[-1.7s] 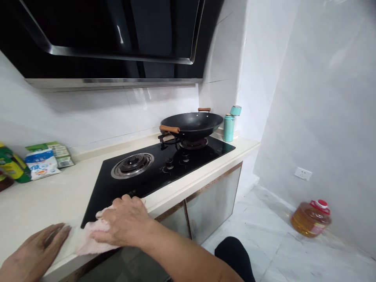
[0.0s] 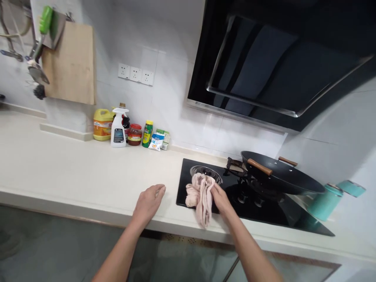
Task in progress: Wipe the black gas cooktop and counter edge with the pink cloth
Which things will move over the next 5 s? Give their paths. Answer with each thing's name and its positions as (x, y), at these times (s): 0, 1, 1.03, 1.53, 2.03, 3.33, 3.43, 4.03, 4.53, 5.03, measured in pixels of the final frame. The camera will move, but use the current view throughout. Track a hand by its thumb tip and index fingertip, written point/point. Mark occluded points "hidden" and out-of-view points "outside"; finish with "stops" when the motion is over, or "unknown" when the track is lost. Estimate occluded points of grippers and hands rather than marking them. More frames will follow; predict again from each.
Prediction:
pink cloth: (201, 196) (175, 205) (176, 205) (227, 177) (229, 181) (243, 212) (261, 219) (215, 212) (180, 199) (194, 210)
left hand: (163, 189)/(165, 188) (163, 187)/(163, 185) (162, 187)/(162, 185) (168, 192)/(166, 189) (169, 192)/(166, 190) (167, 189)/(164, 190) (168, 191)/(165, 191) (169, 191)/(168, 193) (164, 187)/(165, 190) (188, 212)/(188, 192)
right hand: (210, 186)/(207, 186) (168, 210)/(172, 199) (170, 208)/(174, 199) (226, 171)/(230, 169) (221, 179)/(224, 178) (248, 223)/(244, 213) (267, 229)/(263, 219) (215, 219)/(216, 216) (175, 213)/(175, 203) (232, 205)/(227, 207)

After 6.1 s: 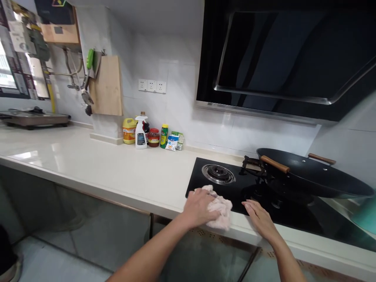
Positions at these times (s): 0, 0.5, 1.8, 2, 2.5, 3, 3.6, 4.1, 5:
pink cloth: (216, 209) (151, 186) (170, 216) (141, 206) (162, 205) (242, 230) (207, 215) (164, 199) (232, 223)
left hand: (218, 214)/(216, 200) (153, 185)/(147, 179) (160, 229)/(165, 222) (133, 216)/(136, 207) (166, 212)/(165, 198) (258, 251)/(245, 222) (208, 224)/(204, 208) (164, 195)/(158, 190) (237, 238)/(228, 221)
right hand: (247, 206)/(240, 205) (244, 209)/(241, 205) (245, 213)/(244, 208) (245, 213)/(243, 207) (243, 211)/(241, 206) (250, 206)/(242, 205) (245, 207)/(242, 205) stops

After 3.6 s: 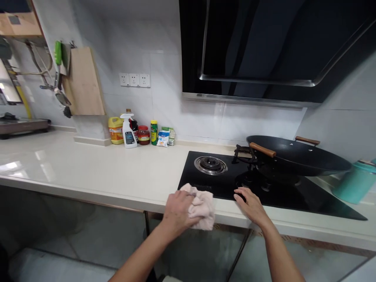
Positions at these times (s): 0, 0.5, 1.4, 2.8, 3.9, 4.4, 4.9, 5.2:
pink cloth: (199, 207) (155, 196) (223, 212) (218, 207) (211, 206) (253, 214) (290, 219) (226, 209)
left hand: (201, 215)/(195, 200) (155, 193)/(149, 188) (228, 225)/(220, 210) (227, 213)/(217, 201) (184, 186)/(181, 187) stops
right hand: (236, 195)/(233, 193) (235, 196)/(233, 192) (236, 195)/(232, 193) (242, 190)/(234, 192) (189, 218)/(189, 199) (247, 206)/(248, 204) (281, 204)/(287, 205) (213, 201)/(216, 198)

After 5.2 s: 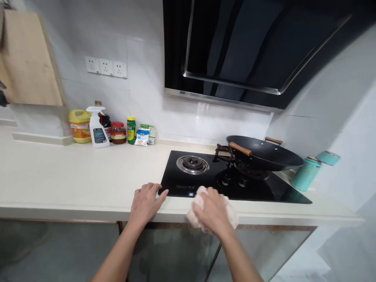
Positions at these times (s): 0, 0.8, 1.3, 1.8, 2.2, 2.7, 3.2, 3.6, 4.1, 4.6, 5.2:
pink cloth: (209, 209) (226, 211) (266, 206) (215, 209) (202, 207) (266, 207) (263, 209) (220, 212) (255, 219) (205, 215) (183, 191)
left hand: (165, 191)/(162, 190) (162, 191)/(160, 190) (162, 191)/(161, 191) (162, 191)/(159, 190) (161, 191)/(158, 189) (162, 191)/(160, 189) (163, 190)/(159, 188) (164, 190)/(160, 188) (164, 191)/(161, 189) (165, 190)/(162, 190) (158, 185)/(161, 188)
right hand: (196, 203)/(199, 199) (226, 202)/(225, 198) (265, 190)/(266, 193) (202, 197)/(202, 192) (195, 205)/(196, 197) (269, 194)/(269, 192) (260, 209)/(270, 206) (210, 223)/(216, 213) (254, 225)/(260, 211) (191, 230)/(198, 205) (178, 189)/(181, 175)

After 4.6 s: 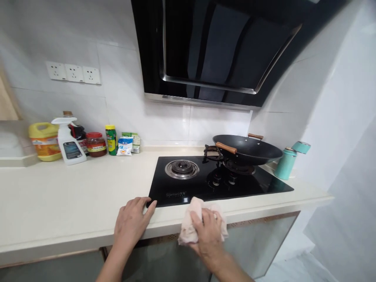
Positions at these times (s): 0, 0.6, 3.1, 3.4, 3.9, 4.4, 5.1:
pink cloth: (199, 222) (172, 201) (209, 168) (199, 178) (167, 193) (163, 192) (167, 192)
left hand: (153, 203)/(151, 203) (145, 199)/(149, 201) (154, 207)/(151, 204) (154, 206)/(152, 204) (151, 203)/(149, 198) (152, 204)/(150, 194) (154, 205)/(152, 201)
right hand: (186, 241)/(190, 213) (168, 200)/(169, 184) (202, 165)/(205, 164) (192, 177)/(194, 173) (163, 204)/(163, 194) (163, 186)/(163, 178) (213, 196)/(206, 191)

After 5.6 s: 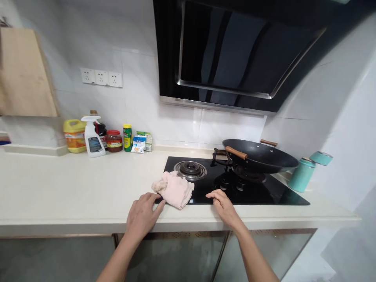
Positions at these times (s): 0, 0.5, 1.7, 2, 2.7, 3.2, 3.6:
right hand: (215, 199)/(206, 197) (225, 201)/(215, 197) (219, 204)/(216, 201) (219, 203)/(217, 204) (198, 199)/(200, 206) (195, 201)/(195, 206) (202, 200)/(202, 206)

